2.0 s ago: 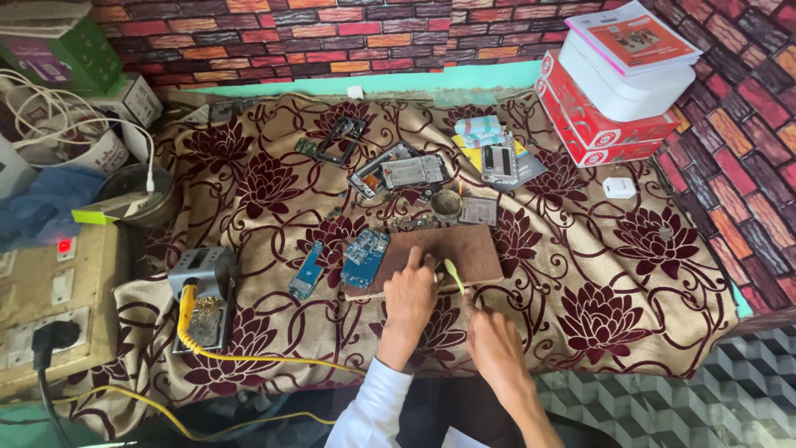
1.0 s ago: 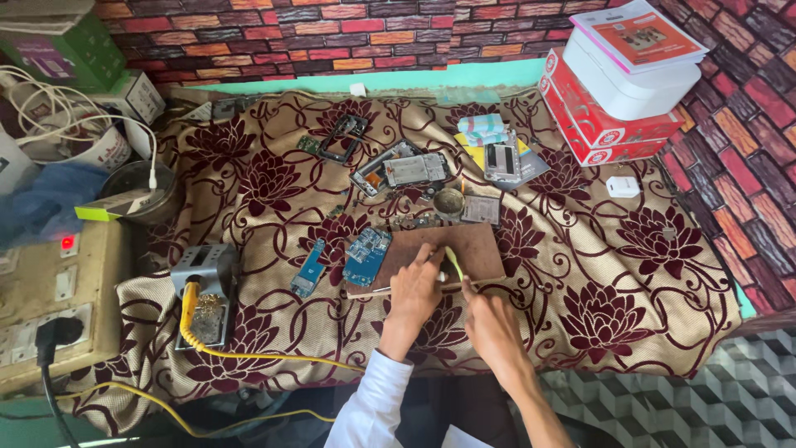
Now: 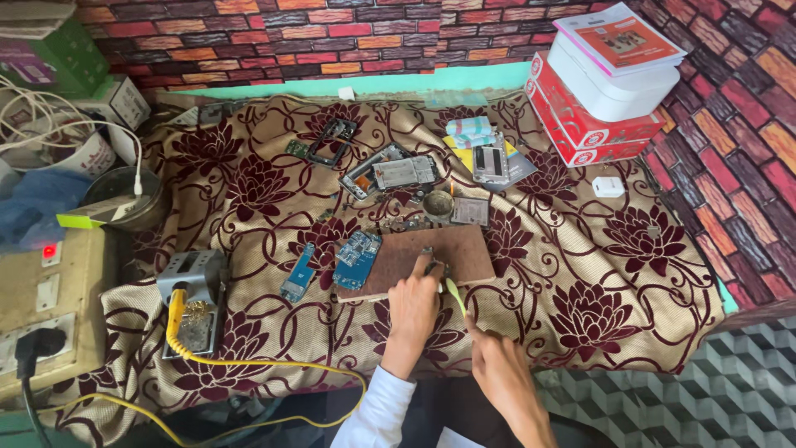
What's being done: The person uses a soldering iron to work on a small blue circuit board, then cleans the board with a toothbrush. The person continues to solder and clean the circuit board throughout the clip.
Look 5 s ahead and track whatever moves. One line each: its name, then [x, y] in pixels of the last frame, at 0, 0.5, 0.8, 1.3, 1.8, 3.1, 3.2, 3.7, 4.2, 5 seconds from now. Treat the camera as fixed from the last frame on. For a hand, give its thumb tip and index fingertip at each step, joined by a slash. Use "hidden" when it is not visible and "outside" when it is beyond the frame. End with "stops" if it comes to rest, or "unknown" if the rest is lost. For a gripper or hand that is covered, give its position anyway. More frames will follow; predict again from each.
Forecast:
yellow-green toothbrush: [466, 315] [460, 307] [455, 301] [447, 266] [443, 273] [449, 259] [454, 255] [458, 296] [460, 314] [432, 284]
small teal circuit board: [429, 256] [426, 255] [419, 254] [422, 257] [420, 262] [420, 252] [425, 261] [431, 289] [428, 286] [426, 267]
green screwdriver with white cap: [438, 287] [432, 290] [420, 292] [419, 297] hidden hidden [425, 302] [414, 280] [415, 300] [411, 300]
left hand: [428, 288]/[441, 268] [424, 288]/[427, 266] [410, 293]/[412, 267] [411, 295]/[417, 272] [418, 293]/[418, 280] [415, 297]/[420, 269] [416, 297]/[424, 276] [406, 279]/[415, 259] [404, 302]/[411, 265] [400, 299]/[403, 265]
right hand: [477, 342]/[468, 315] [475, 333]/[464, 302] [470, 328]/[459, 294] [458, 299]/[453, 261] [465, 309]/[453, 267] [463, 295]/[458, 255] [465, 285]/[460, 252] [469, 316]/[458, 287] [468, 337]/[462, 307] [450, 316]/[438, 282]

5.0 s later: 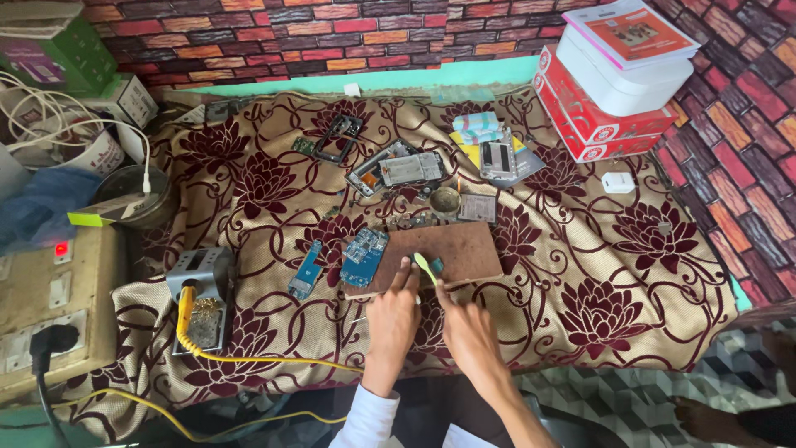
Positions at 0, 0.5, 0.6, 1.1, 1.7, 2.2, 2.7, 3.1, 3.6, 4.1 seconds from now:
yellow-green toothbrush: [438, 285] [430, 284] [430, 285] [444, 302] [454, 288] [478, 274] [471, 295] [465, 303] [474, 281] [516, 266]
small teal circuit board: [432, 268] [432, 269] [433, 270] [429, 271] [428, 271] [429, 275] [434, 262] [438, 255] [438, 252] [448, 252]
left hand: [405, 299]/[409, 265] [417, 284]/[396, 255] [413, 286]/[394, 255] [410, 284]/[409, 263] [411, 284]/[409, 265] [416, 300]/[410, 280] [427, 268]/[421, 271] [423, 266]/[423, 269] [432, 261]/[435, 260] [432, 262]/[437, 265]
right hand: [455, 317]/[443, 282] [443, 318]/[436, 283] [445, 321]/[436, 281] [464, 339]/[452, 298] [463, 321]/[454, 286] [493, 300]/[485, 271] [476, 316]/[472, 285] [481, 319]/[479, 295] [477, 304]/[481, 274] [514, 288]/[516, 262]

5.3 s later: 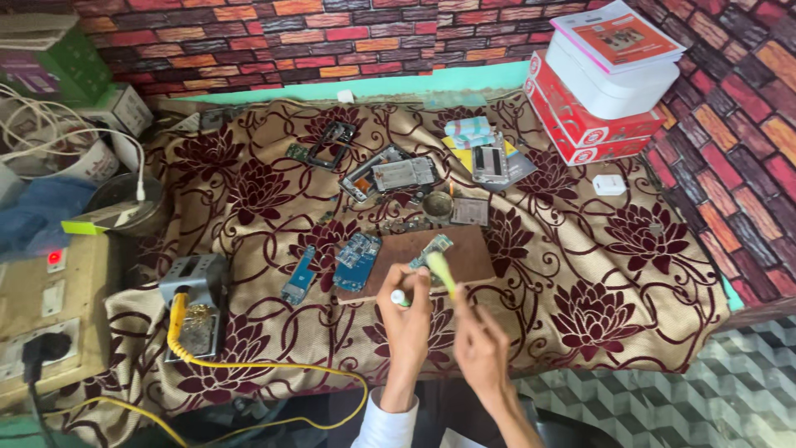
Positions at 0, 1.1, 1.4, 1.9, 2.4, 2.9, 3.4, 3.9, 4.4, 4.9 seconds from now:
yellow-green toothbrush: [455, 296] [492, 283] [443, 304] [490, 285] [465, 291] [460, 284] [447, 302] [457, 303] [464, 295] [472, 295]
small teal circuit board: [430, 251] [406, 257] [404, 259] [430, 281] [446, 290] [441, 274] [434, 268] [430, 265] [422, 270] [398, 267]
green screwdriver with white cap: [399, 299] [380, 304] [381, 308] [396, 314] [395, 306] [421, 304] [406, 300] [402, 299] [398, 302] [383, 293]
left hand: [424, 269]/[424, 279] [406, 273]/[409, 281] [408, 272]/[411, 280] [412, 287]/[415, 269] [426, 284]/[422, 266] [444, 285]/[448, 287] [432, 284]/[438, 281] [426, 279]/[434, 279] [424, 282]/[437, 287] [398, 278]/[392, 278]
right hand: [466, 313]/[464, 286] [500, 305]/[502, 278] [456, 321]/[458, 295] [487, 308]/[495, 281] [444, 314]/[445, 305] [441, 306]/[441, 296] [457, 309]/[456, 310] [471, 311]/[468, 308] [474, 309]/[469, 308] [477, 308]/[472, 304]

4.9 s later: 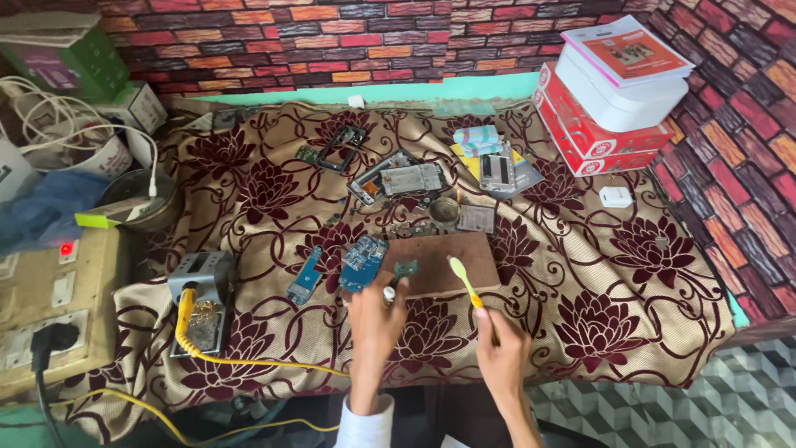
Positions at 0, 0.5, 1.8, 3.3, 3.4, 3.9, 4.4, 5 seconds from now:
yellow-green toothbrush: [476, 301] [472, 307] [497, 311] [504, 308] [502, 308] [502, 310] [501, 295] [463, 240]
small teal circuit board: [404, 270] [349, 254] [351, 261] stops
long narrow blue circuit board: [306, 277] [306, 277] [434, 262] [444, 264] [446, 266] [437, 275] [438, 278] [420, 278]
green screwdriver with white cap: [388, 295] [339, 266] [430, 291] [421, 274] [417, 276] [409, 281] [403, 281] [358, 264]
left hand: [403, 281]/[397, 281] [355, 262]/[336, 258] [421, 287]/[445, 271] [428, 270]/[420, 270] [427, 267]/[418, 270] [421, 286]/[414, 271] [414, 282]/[408, 259] [367, 257]/[377, 251]
right hand: [481, 314]/[476, 310] [479, 317]/[477, 318] [502, 322]/[488, 326] [496, 325]/[492, 322] [495, 325]/[491, 323] [494, 327]/[490, 326] [496, 316]/[495, 303] [472, 253]/[471, 239]

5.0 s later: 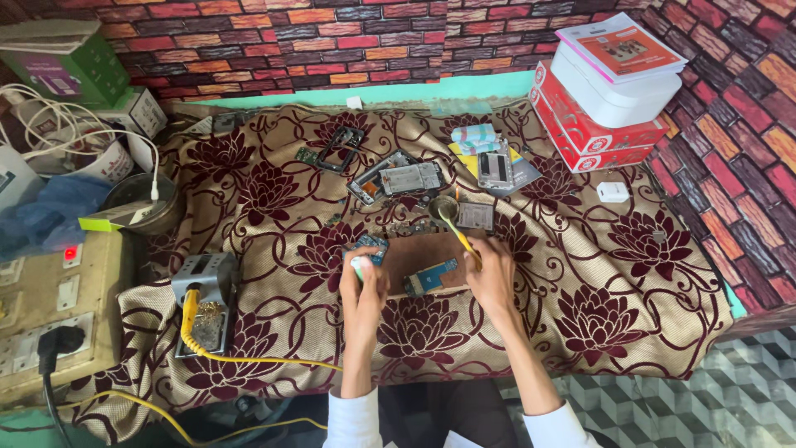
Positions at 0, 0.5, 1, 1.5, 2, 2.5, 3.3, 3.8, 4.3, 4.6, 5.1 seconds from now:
yellow soldering iron: [192, 302] [192, 302] [181, 316] [205, 311] [392, 279] [554, 302] [548, 303] [527, 299] [528, 299] [526, 301] [523, 314]
green screwdriver with white cap: [359, 268] [257, 408] hidden hidden hidden [395, 294] [422, 283] [417, 291] [386, 274] [364, 263] [395, 270]
left hand: [368, 260]/[377, 254] [248, 378]/[271, 377] outside/[166, 440] outside [151, 419]/[154, 410] [405, 302]/[402, 266] [415, 288]/[429, 269] [406, 300]/[412, 281] [430, 291]/[411, 290] [360, 252]/[371, 281] [388, 257]/[392, 282]
right hand: [473, 254]/[471, 240] [288, 300]/[275, 281] [186, 329]/[173, 319] [201, 324]/[201, 313] [434, 286]/[428, 284] [609, 326]/[579, 303] [577, 317]/[575, 314] [583, 310]/[548, 290] [552, 308]/[540, 294] [549, 306]/[532, 294] [539, 317]/[529, 302]

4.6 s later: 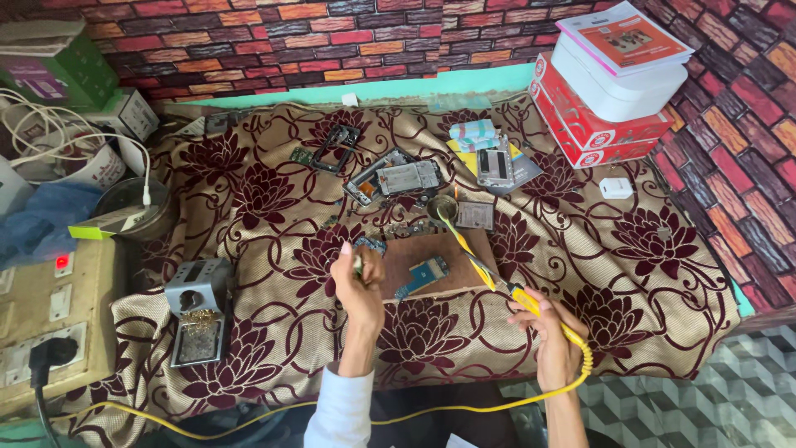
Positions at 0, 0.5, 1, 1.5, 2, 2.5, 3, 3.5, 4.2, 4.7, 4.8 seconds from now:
yellow soldering iron: [522, 297] [519, 311] [501, 312] [495, 294] [477, 268] [463, 263] [469, 286] [478, 291] [473, 277] [468, 293] [474, 289]
green screwdriver with white cap: [357, 263] [389, 269] [401, 268] [397, 268] [401, 267] [397, 269] [420, 275] [416, 299] [415, 303] [422, 305] [423, 306]
left hand: [352, 252]/[364, 280] [382, 256]/[386, 281] [396, 259]/[397, 285] [392, 258]/[393, 282] [396, 257]/[398, 281] [391, 258]/[394, 281] [431, 269]/[418, 282] [399, 308]/[411, 276] [397, 307]/[408, 290] [408, 306]/[411, 299] [407, 307]/[411, 299]
right hand: [545, 303]/[528, 291] [535, 313]/[525, 299] [513, 315]/[504, 303] [507, 294]/[495, 291] [479, 260]/[488, 272] [461, 259]/[468, 245] [470, 280]/[479, 290] [480, 288]/[488, 298] [474, 276]/[480, 282] [470, 300]/[472, 290] [479, 290]/[481, 292]

